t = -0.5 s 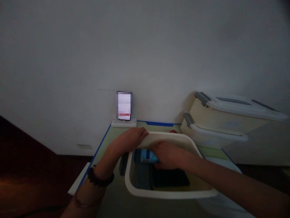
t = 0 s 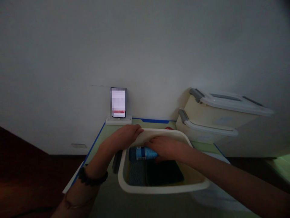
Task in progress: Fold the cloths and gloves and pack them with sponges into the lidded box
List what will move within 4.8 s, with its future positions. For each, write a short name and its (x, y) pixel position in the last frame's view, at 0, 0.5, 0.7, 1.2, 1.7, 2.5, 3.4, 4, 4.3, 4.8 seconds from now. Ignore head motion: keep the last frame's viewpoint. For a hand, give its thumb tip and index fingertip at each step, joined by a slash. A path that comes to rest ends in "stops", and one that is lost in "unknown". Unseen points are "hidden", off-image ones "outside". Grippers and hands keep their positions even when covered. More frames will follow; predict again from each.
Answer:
white lid with grey handle: (217, 185) (217, 185) (217, 185) (217, 185) (222, 180) (235, 171) (179, 135) (162, 113) (163, 113) (163, 123)
cream storage box with grey latches: (159, 167) (160, 167) (160, 168) (169, 172) stops
left hand: (143, 130)/(141, 136) (143, 130)/(140, 136) (143, 130)/(141, 135) (144, 129)/(141, 133) (145, 131)/(142, 130) (144, 131)/(143, 131) (136, 122)/(141, 121) (133, 121)/(134, 124) (137, 132)/(140, 129) (139, 130)/(136, 127)
right hand: (157, 162)/(144, 147) (151, 160)/(145, 150) (152, 160)/(147, 149) (193, 141)/(184, 134) (218, 176)/(206, 169) (238, 170)/(229, 163) (183, 129)/(173, 126) (182, 130)/(176, 125) (186, 123)/(179, 129) (185, 129)/(179, 131)

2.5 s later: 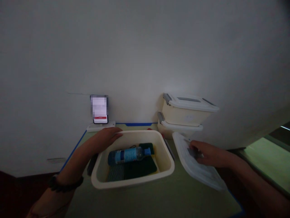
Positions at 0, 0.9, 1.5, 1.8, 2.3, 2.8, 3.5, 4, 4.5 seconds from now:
white lid with grey handle: (196, 159) (142, 132) (134, 116) (135, 116) (137, 125) (137, 123) (136, 154) (134, 154) (133, 151)
left hand: (122, 134)/(123, 134) (111, 126)/(117, 125) (110, 125)/(112, 129) (114, 135)/(118, 133) (117, 134)/(116, 132) (99, 127)/(113, 130) (113, 138)/(119, 131) (114, 137)/(119, 131) (111, 128)/(118, 130)
right hand: (200, 158)/(194, 154) (148, 128)/(143, 126) (154, 130)/(151, 126) (158, 124)/(155, 129) (157, 128)/(155, 131) (168, 126)/(156, 129) (156, 141)/(151, 137) (134, 159)/(139, 147) (130, 155)/(141, 147)

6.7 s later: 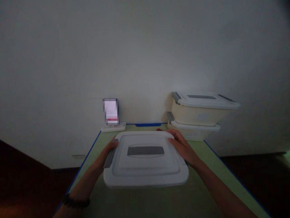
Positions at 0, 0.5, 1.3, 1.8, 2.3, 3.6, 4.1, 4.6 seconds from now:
white lid with grey handle: (145, 155) (148, 155) (144, 154) (156, 155) (214, 152) (209, 149) (223, 144) (223, 144)
cream storage box with grey latches: (146, 170) (146, 171) (145, 170) (154, 172) (210, 172) (200, 170) stops
cream lidded box with label: (193, 131) (193, 131) (193, 131) (193, 131) (193, 131) (193, 131) (193, 131) (199, 123)
red drink can: (159, 130) (159, 130) (159, 130) hidden hidden (148, 129) stops
left hand: (119, 141)/(125, 138) (118, 138)/(124, 131) (114, 137)/(121, 130) (119, 133)/(127, 129) (167, 128)/(169, 123) (151, 134)/(153, 122) (188, 132)/(176, 115) (180, 120)/(167, 111)
right hand: (169, 138)/(167, 134) (190, 133)/(172, 131) (180, 131)/(168, 130) (188, 125)/(175, 127) (222, 133)/(216, 130) (196, 137)/(193, 133) (221, 131)/(218, 130) (234, 123)/(218, 122)

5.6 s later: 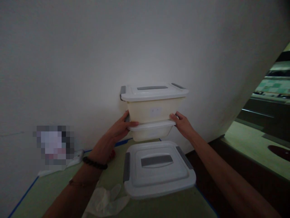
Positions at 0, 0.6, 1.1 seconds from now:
cream lidded box with label: (153, 103) (166, 119) (167, 119)
cream lidded box with label: (152, 131) (162, 162) (162, 158)
left hand: (139, 124)/(137, 110) (132, 150)/(137, 125) (146, 186)/(127, 152)
right hand: (171, 115)/(168, 114) (200, 138)/(192, 140) (200, 158)/(186, 141)

